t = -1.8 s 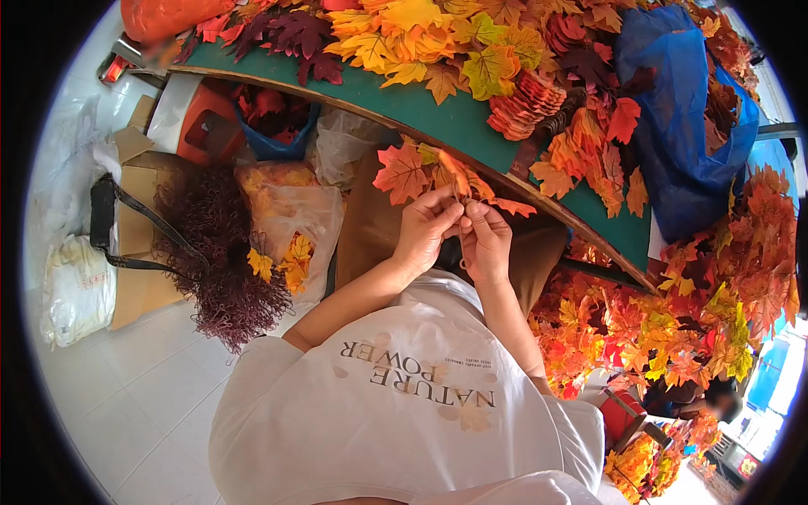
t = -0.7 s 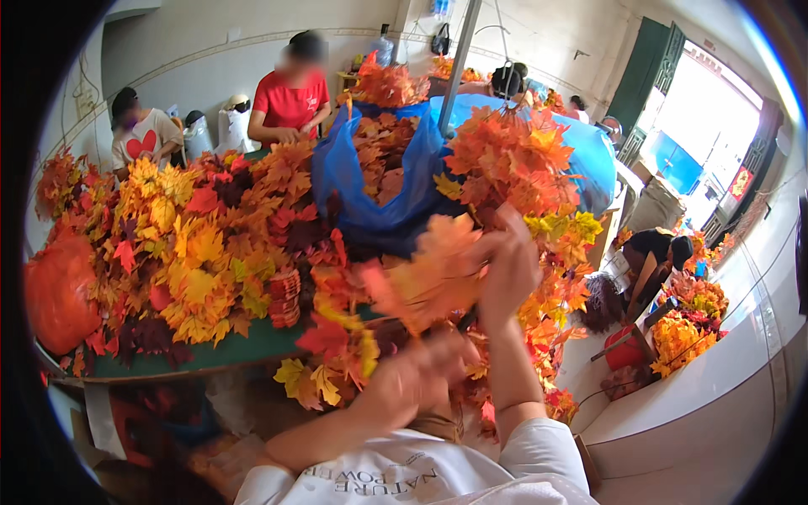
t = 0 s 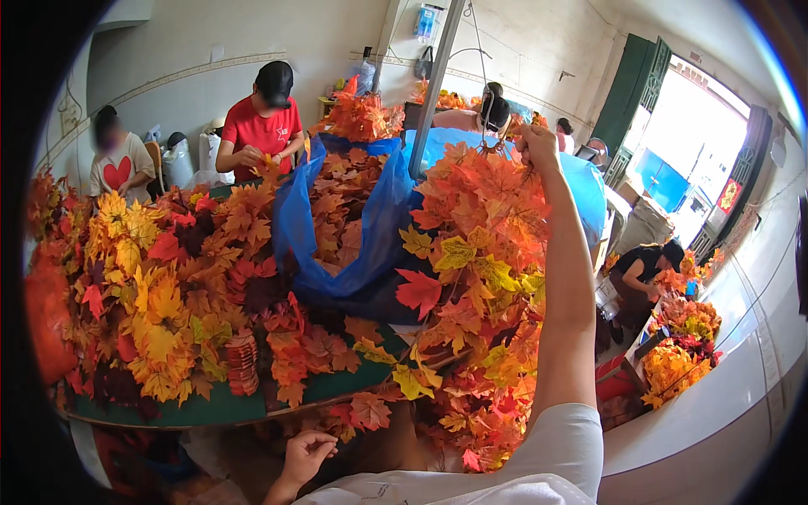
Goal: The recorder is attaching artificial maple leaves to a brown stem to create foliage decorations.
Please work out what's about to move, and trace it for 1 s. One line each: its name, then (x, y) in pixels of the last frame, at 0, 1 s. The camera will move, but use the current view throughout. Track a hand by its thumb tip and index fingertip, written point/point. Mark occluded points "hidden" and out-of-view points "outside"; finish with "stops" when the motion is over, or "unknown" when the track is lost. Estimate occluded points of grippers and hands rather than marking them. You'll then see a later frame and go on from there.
maple leaf garland: (461, 284) (419, 319)
left hand: (333, 443)/(336, 440) (378, 431)/(383, 426)
right hand: (523, 122)/(513, 131) (430, 437)/(418, 420)

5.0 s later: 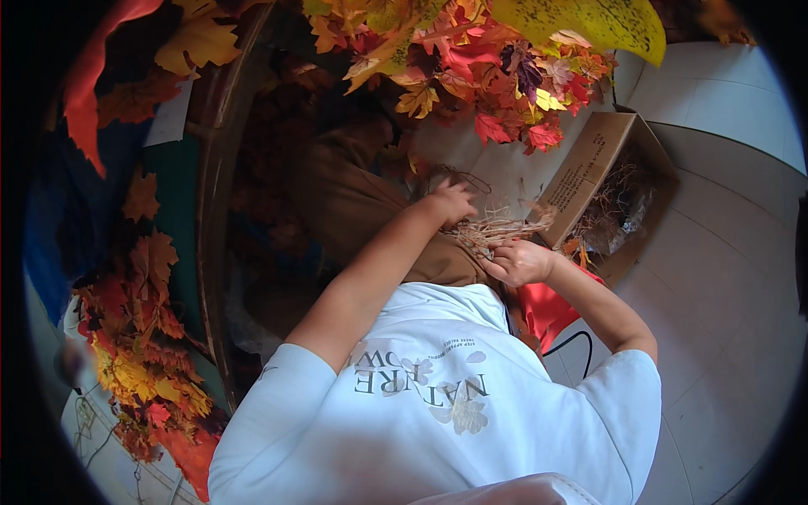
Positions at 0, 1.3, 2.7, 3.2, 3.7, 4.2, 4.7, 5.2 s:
bundle of brown stems: (490, 232) (441, 208) hidden hidden hidden hidden hidden hidden
long brown branched stem: hidden (436, 325) (281, 464) (322, 463) (287, 453) (314, 461) (364, 482) (334, 476)
left hand: (457, 213)/(472, 209) (401, 375)/(398, 363) (276, 466)/(266, 457) (286, 479)/(284, 475) (285, 470)/(284, 472) (298, 478)/(297, 473) (295, 494)/(291, 485) (299, 469)/(290, 459)
right hand: (501, 273)/(488, 260) (474, 217)/(457, 196) (246, 473)/(255, 465) (332, 411)/(327, 409) (330, 303)/(328, 270) (331, 232)/(338, 194) (539, 247)/(535, 209) (328, 473)/(324, 480)

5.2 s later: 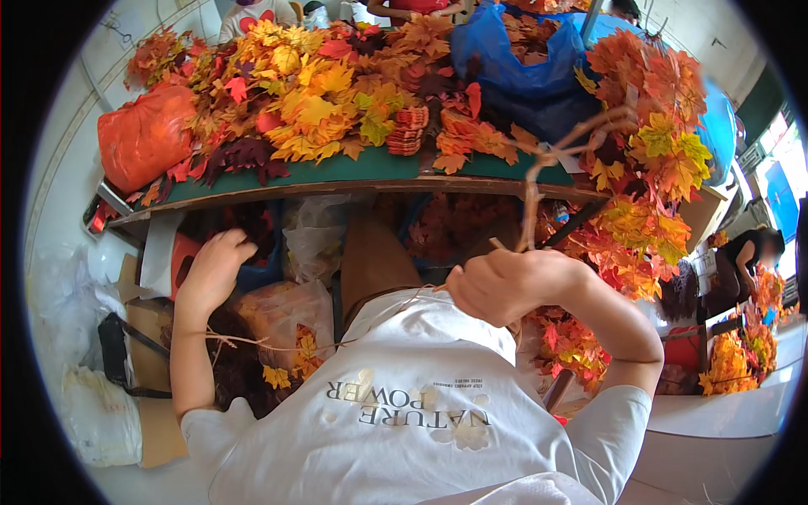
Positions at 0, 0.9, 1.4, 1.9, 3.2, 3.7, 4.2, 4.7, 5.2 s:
long brown branched stem: (436, 290) (471, 251) (463, 250) (403, 260) (395, 227) (379, 196) (413, 181) (433, 200) (425, 205)
orange-pink maple leaf sprig: hidden hidden hidden hidden hidden (458, 118) (441, 88) (439, 131) (426, 130)
left hand: (242, 267)/(260, 254) (464, 245)/(467, 242) (469, 208)/(468, 207) (388, 202)/(395, 216) (389, 216)/(393, 209) (370, 176)/(375, 167) (407, 152)/(405, 142) (435, 156)/(432, 146) (426, 157)/(422, 147)
right hand: (478, 275)/(476, 270) (507, 192)/(518, 182) (482, 215)/(480, 213) (684, 276)/(685, 262) (406, 188)/(397, 185) (449, 97)/(441, 93) (454, 103)/(449, 104) (446, 145)/(445, 144) (435, 146)/(433, 148)

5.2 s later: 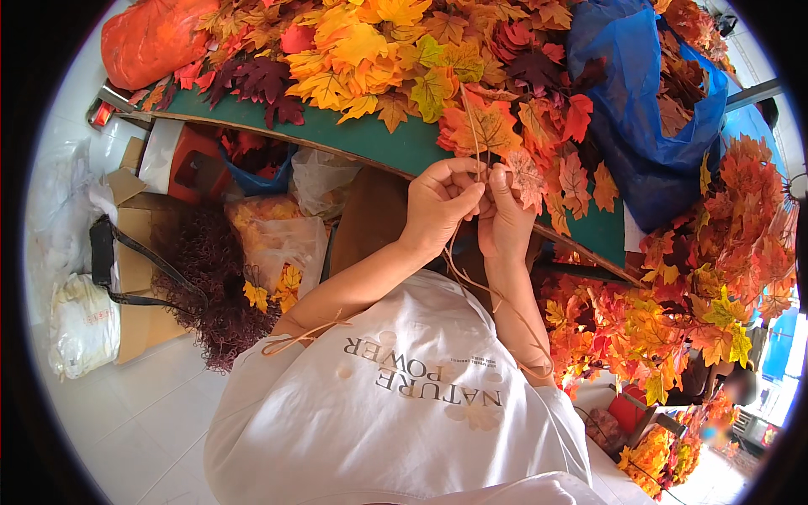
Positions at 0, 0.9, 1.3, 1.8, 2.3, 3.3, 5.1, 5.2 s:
long brown branched stem: (452, 246) (385, 247) (399, 209) (415, 199) (451, 219) (457, 229) (454, 236) (454, 236)
orange-pink maple leaf sprig: (497, 143) (360, 140) (289, 174) (372, 93) (407, 131) (423, 123) stops
yellow-green maple leaf sprig: hidden (427, 59) (435, 63) (473, 50) (455, 121) (475, 135) (480, 153) (480, 153)
left hand: (481, 186)/(482, 168) (328, 195)/(384, 187) (357, 186)/(387, 162) (393, 157)/(419, 136) (449, 182)/(438, 137) (457, 184)/(446, 139) (458, 192)/(453, 148) (457, 193)/(452, 148)
right hand: (500, 170)/(496, 167) (409, 111)/(410, 96) (446, 62)/(451, 66) (497, 69)/(493, 68) (473, 165)/(476, 165) (476, 169)/(475, 169) (476, 182)/(463, 186) (475, 182)/(463, 186)

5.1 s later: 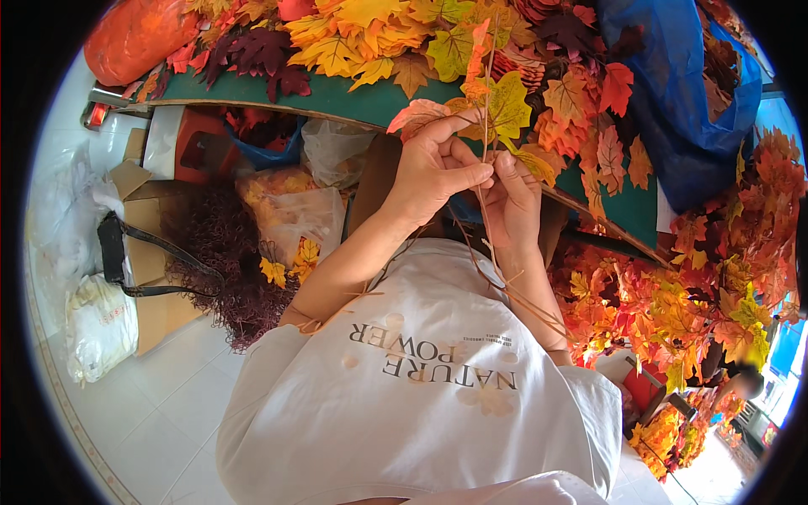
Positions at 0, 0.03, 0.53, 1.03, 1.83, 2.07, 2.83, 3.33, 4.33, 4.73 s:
long brown branched stem: (485, 215) (485, 215) (488, 218) (463, 215) (433, 256) (446, 250) (362, 214) (379, 206) (402, 206) (413, 217)
orange-pink maple leaf sprig: (448, 95) (448, 95) (450, 90) (410, 99) (315, 141) (333, 119) (305, 91) (322, 84) (343, 75) (378, 75)
yellow-green maple leaf sprig: (515, 124) (515, 124) (516, 119) (486, 150) (392, 185) (388, 169) (272, 125) (292, 123) (309, 105) (341, 83)
orange-brown maple leaf sprig: hidden hidden hidden hidden hidden hidden outside outside outside (571, 5)
left hand: (490, 167)/(482, 116) (490, 168)/(481, 116) (486, 168)/(481, 118) (448, 175)/(452, 161) (398, 191)/(388, 181) (404, 188)/(403, 178) (333, 164)/(336, 129) (355, 161)/(360, 124) (378, 152)/(384, 114) (397, 149)/(410, 112)
right hand: (508, 155)/(494, 158) (508, 155)/(494, 158) (500, 159)/(491, 164) (461, 175)/(465, 163) (397, 196)/(396, 178) (404, 196)/(399, 172) outside (545, 17)/(542, 12) (537, 19)/(531, 9) (607, 47)/(603, 25)

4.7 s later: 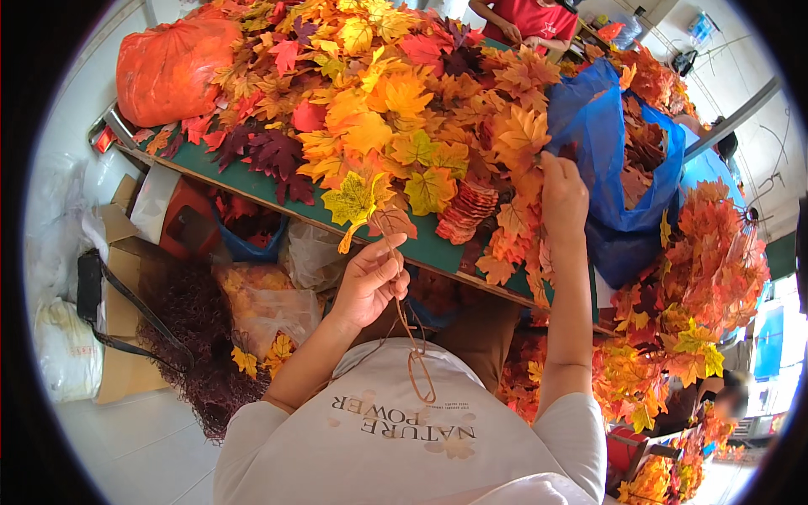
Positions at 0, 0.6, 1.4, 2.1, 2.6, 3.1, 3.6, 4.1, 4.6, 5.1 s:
long brown branched stem: (401, 313) (401, 306) (406, 307) (463, 262) (437, 290) (432, 297) (427, 293) (427, 289) (412, 303) (419, 309)
orange-pink maple leaf sprig: (381, 202) (387, 201) (385, 199) (450, 147) (429, 177) (430, 171) (435, 140) (453, 130) (490, 149) (458, 139)
yellow-green maple leaf sprig: (353, 205) (358, 197) (363, 195) (474, 142) (468, 182) (473, 189) (441, 194) (481, 193) (473, 206) (462, 197)
orange-brown maple leaf sprig: (521, 141) (520, 155) (501, 161) (542, 154) (527, 200) (525, 193) (517, 212) (504, 239) (500, 241) (500, 232)
left hand: (392, 261)/(402, 233) (394, 255)/(403, 228) (397, 254)/(405, 227) (479, 202)/(485, 182) (465, 240)/(465, 224) (467, 245)/(464, 220) (446, 239)/(447, 232) (452, 240)/(455, 231) (448, 243)/(453, 235) (447, 245)/(452, 237)
right hand: (546, 173)/(544, 156) (547, 158)/(547, 144) (533, 148)/(537, 145) (545, 177)/(543, 172) (482, 235)/(482, 227) (482, 238)/(483, 231) (463, 243)/(472, 240) (466, 242)/(474, 230) (457, 249)/(462, 239) (458, 246)/(456, 246)

